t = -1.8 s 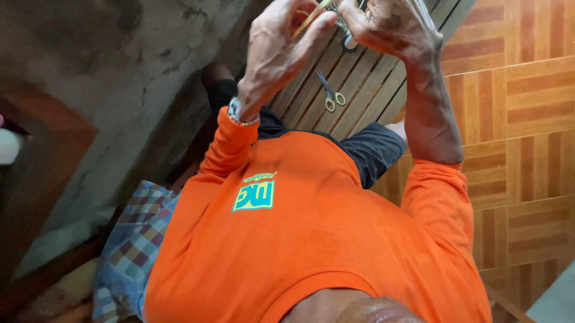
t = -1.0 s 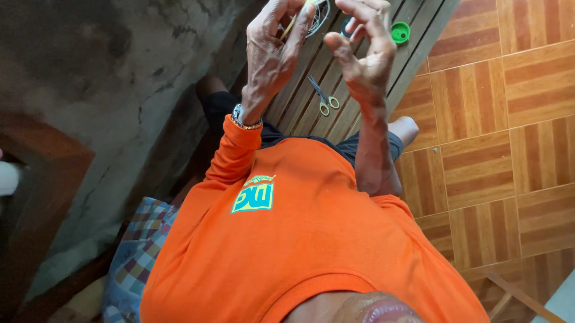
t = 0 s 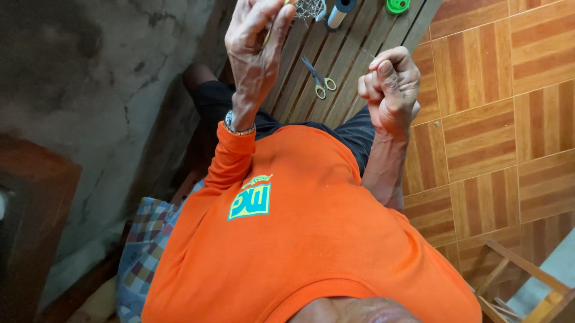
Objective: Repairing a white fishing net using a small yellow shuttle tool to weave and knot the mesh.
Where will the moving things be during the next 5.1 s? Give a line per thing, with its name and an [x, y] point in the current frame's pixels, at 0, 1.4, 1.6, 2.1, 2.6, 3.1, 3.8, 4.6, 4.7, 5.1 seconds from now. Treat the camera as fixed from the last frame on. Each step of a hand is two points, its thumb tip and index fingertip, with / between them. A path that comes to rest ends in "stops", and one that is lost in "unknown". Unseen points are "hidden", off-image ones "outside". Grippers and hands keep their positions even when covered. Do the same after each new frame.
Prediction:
yellow netting shuttle: [272, 29] [270, 65] [267, 82] [294, 100] [293, 94] [294, 103] [280, 98] [269, 103] [264, 103] [225, 94]
white fishing net: [309, 8] [316, 18] [312, 19] [317, 28] [288, 22] [319, 22] [307, 26] [294, 30] [296, 28] [310, 28]
left hand: [294, 15]/[291, 2] [282, 66]/[285, 57] [283, 62]/[285, 47] [303, 79]/[314, 62] [308, 67]/[305, 60] [311, 77]/[306, 70] [295, 71]/[295, 65] [290, 76]/[290, 70] [288, 77]/[290, 70] [239, 65]/[258, 70]
right hand: [387, 66]/[379, 68] [326, 71]/[326, 71] [322, 82]/[325, 81] [320, 77]/[322, 75] [328, 53]/[328, 58] [310, 59]/[315, 64] [329, 46]/[323, 46] [301, 58]/[297, 53] [312, 53]/[308, 53] [330, 59]/[330, 59]

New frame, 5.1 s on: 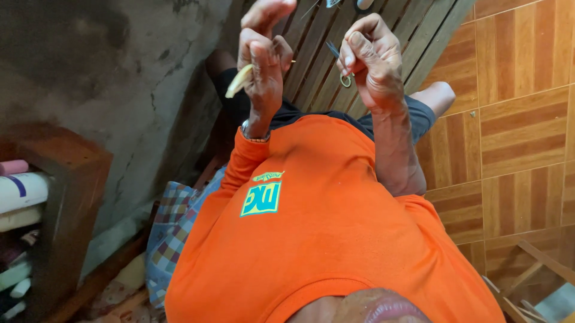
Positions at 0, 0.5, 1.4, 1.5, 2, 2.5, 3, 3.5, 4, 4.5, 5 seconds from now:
yellow netting shuttle: [240, 81] [247, 34] [313, 85] [311, 83] [279, 76] [274, 48] [296, 75] [292, 82] [283, 60] [284, 74] [286, 76]
white fishing net: [332, 3] [301, 5] outside outside outside outside outside outside outside outside outside
left hand: [254, 49]/[275, 53] [282, 14]/outside [339, 43]/[340, 30] [339, 41]/[338, 30] [309, 35]/[312, 31] [304, 27]/[310, 34] [314, 41]/[312, 38] [317, 43]/[317, 40] [313, 45]/[311, 52] [315, 42]/[315, 42] [315, 49]/[319, 42]
right hand: [354, 37]/[354, 36] [340, 54]/[346, 47] [350, 49]/[352, 47] [351, 46]/[353, 44] [323, 15]/[319, 13] [324, 27]/[305, 11] [331, 38]/[332, 40] [324, 20]/[316, 23] [321, 37]/[310, 21] [338, 41]/[339, 34] [353, 30]/[353, 24]

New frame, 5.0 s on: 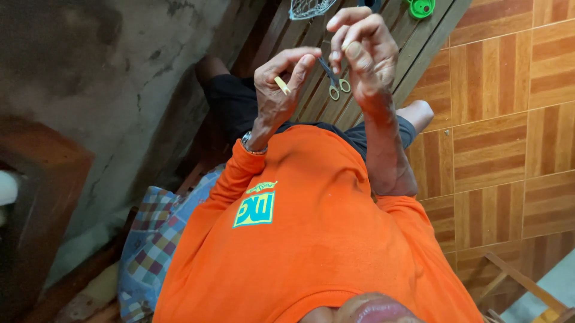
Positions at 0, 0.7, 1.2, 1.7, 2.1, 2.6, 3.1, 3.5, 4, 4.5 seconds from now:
yellow netting shuttle: [282, 85] [232, 64] [280, 72] [277, 74] [269, 53] [271, 67] [256, 71] [269, 79] [275, 80] [277, 79]
white fishing net: [310, 8] [304, 14] [333, 14] [315, 17] [306, 16] [295, 16] [284, 16] [308, 18] [315, 15] outside
small yellow-handled scissors: [334, 81] [334, 81] [334, 81] [334, 81] [338, 76] [339, 73] [335, 80] [330, 83] [318, 63] [319, 62]
left hand: [312, 62]/[316, 55] [259, 30]/[270, 50] [310, 34]/[299, 8] [300, 34]/[294, 21] [307, 39]/[302, 40] [308, 51]/[308, 46] [292, 56]/[291, 50] [305, 67]/[302, 60] [312, 68]/[309, 60] [313, 67]/[310, 59]
right hand: [351, 47]/[350, 42] [351, 42]/[354, 30] [359, 20]/[351, 17] [344, 25]/[342, 25] [322, 52]/[319, 45] [340, 79]/[347, 68] [334, 90]/[340, 83] [327, 97]/[337, 79] [311, 76]/[330, 61] [315, 75]/[331, 59]

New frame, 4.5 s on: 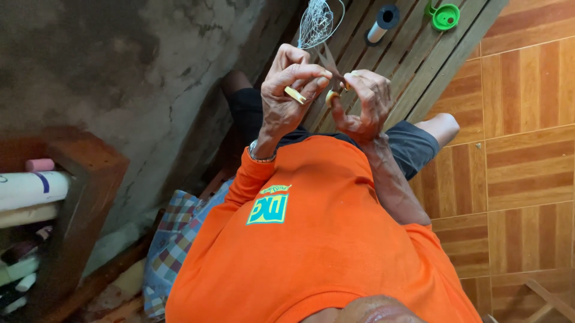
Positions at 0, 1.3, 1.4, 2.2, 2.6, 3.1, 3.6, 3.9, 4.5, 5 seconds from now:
yellow netting shuttle: [295, 94] [299, 84] [297, 79] [329, 61] [354, 90] [377, 60] [373, 73] [377, 94] [380, 109] [383, 109]
white fishing net: [316, 23] [308, 21] [296, 18] [313, 1] hidden hidden hidden hidden [348, 17] [292, 26]
small yellow-handled scissors: [336, 78] [350, 72] [346, 77] [341, 96] stops
left hand: [329, 84]/[326, 76] [324, 73]/[322, 64] [317, 68]/[318, 61] [343, 77]/[328, 22] [297, 48]/[322, 25] [329, 58]/[324, 72] [324, 79]/[323, 79] [315, 71]/[332, 73] [323, 24]/[339, 22] [262, 39]/[284, 29]
right hand: [332, 90]/[347, 76] [348, 85]/[354, 73] [346, 87]/[351, 78] [316, 98]/[324, 74] [344, 91]/[344, 81] [368, 78]/[379, 51] [354, 76]/[336, 71] [347, 93]/[342, 93] [344, 109]/[343, 109] [349, 110]/[348, 110]

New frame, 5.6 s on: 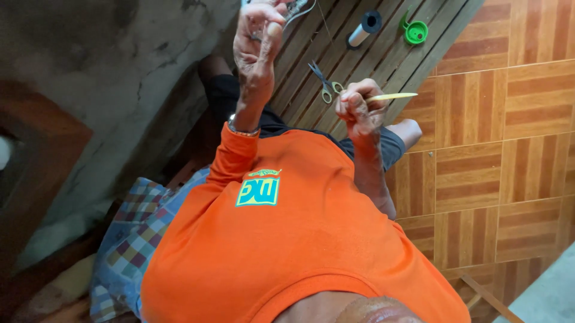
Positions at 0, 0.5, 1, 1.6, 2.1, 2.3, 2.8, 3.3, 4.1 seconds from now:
yellow netting shuttle: [385, 97] [378, 32] [394, 33] [405, 55] [395, 70] [392, 69] [392, 70] [387, 69] [384, 68]
white fishing net: [292, 11] [304, 10] [314, 10] [327, 25] [327, 22] stops
left hand: [280, 31]/[282, 26] [268, 13]/outside [289, 31]/[302, 31] [255, 24]/[264, 13] [265, 32]/[272, 25] [262, 30]/[269, 21] [273, 31]/[275, 14] [272, 31]/[274, 25] [265, 29]/[275, 30]
right hand: [355, 97]/[350, 97] [362, 39]/[356, 42] [374, 37]/[367, 39] [387, 57]/[380, 58] [379, 67]/[370, 68] [376, 66]/[368, 68] [375, 67]/[368, 70] [371, 67]/[364, 70] [367, 68]/[360, 72]

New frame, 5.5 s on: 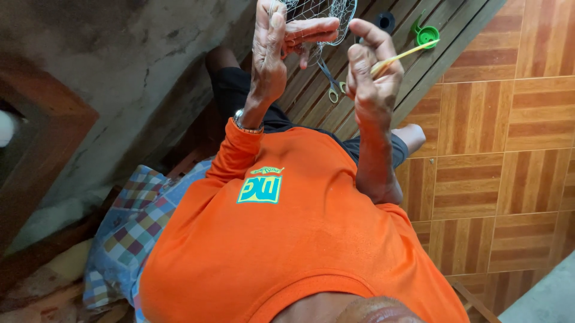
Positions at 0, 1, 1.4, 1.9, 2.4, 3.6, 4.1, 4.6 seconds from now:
yellow netting shuttle: [398, 57] [377, 74] [400, 58] [383, 24] [379, 17] [430, 15] [434, 35] [364, 47]
white fishing net: [316, 13] [326, 28] [320, 28] [318, 23] [316, 22] [314, 22] [311, 25] [313, 18]
left hand: [274, 17]/[285, 19] [282, 25]/[297, 20] [292, 26]/[289, 18] [293, 24]/[289, 14] [288, 21]/[286, 8] [276, 23]/[273, 16] [277, 25]/outside [275, 26]/[272, 24]
right hand: [354, 51]/[356, 27] [333, 60]/[331, 55] [354, 37]/[358, 26] [342, 17]/[339, 12] [335, 11]/[336, 13] [386, 2]/[374, 4] [391, 24]/[390, 21] [350, 48]/[359, 30]

